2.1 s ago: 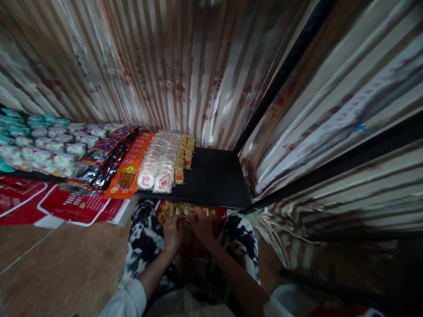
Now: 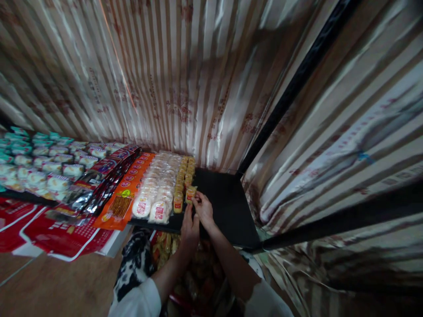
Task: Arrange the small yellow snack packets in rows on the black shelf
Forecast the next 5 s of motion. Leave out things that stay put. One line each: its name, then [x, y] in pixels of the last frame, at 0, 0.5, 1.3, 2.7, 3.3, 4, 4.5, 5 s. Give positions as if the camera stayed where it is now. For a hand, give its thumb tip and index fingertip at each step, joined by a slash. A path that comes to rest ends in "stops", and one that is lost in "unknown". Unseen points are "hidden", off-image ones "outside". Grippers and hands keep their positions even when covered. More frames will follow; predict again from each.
small yellow snack packet: hidden hidden hidden hidden [189, 255] [196, 233] [197, 215] [189, 199]
left hand: [195, 215]/[191, 205] [192, 208]/[189, 199] [191, 204]/[189, 198] [196, 261]/[199, 252] [185, 258]/[183, 242] [185, 244]/[188, 233] [192, 237]/[193, 222] [190, 225]/[192, 210]
right hand: [193, 198]/[194, 192] [190, 196]/[191, 190] [190, 197]/[190, 187] [206, 260]/[200, 248] [197, 266]/[191, 254] [201, 243]/[203, 233] [197, 217]/[198, 211] [192, 203]/[192, 194]

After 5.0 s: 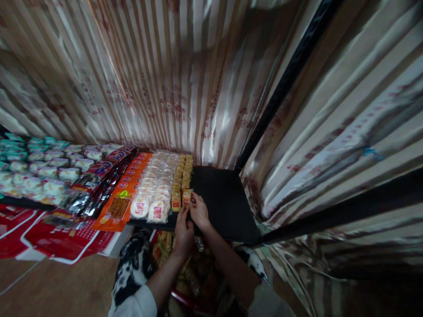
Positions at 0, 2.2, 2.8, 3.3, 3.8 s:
small yellow snack packet: hidden hidden [198, 256] [215, 247] [214, 211]
left hand: [188, 223]/[190, 208] [178, 239]/[183, 236] [196, 260]/[193, 246] [210, 250]/[204, 245] [210, 220]/[208, 220]
right hand: [190, 201]/[190, 192] [191, 244]/[185, 237] [204, 262]/[199, 254] [226, 242]/[219, 240] [213, 213]/[213, 208]

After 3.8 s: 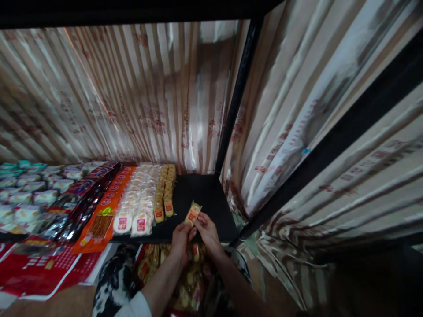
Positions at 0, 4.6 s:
small yellow snack packet: [193, 214] [177, 170]
right hand: [191, 215]/[193, 211] [176, 255]/[175, 244]

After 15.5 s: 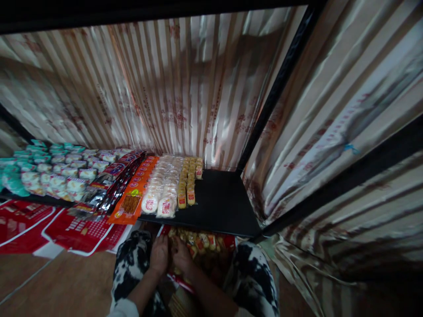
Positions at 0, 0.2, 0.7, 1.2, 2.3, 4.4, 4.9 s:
small yellow snack packet: hidden [174, 241] [193, 241] [211, 211] [199, 173] [198, 176] [198, 176]
left hand: [164, 246]/[168, 238] [168, 247]/[176, 230] [191, 235]/[195, 222] [207, 208]/[210, 203] [204, 181]/[202, 178] [174, 256]/[171, 257] [178, 248]/[180, 249]
right hand: [171, 248]/[169, 234] [175, 246]/[172, 233] [196, 240]/[193, 238] [212, 213]/[209, 210] [204, 180]/[202, 175] [177, 257]/[173, 259] [187, 254]/[180, 241]

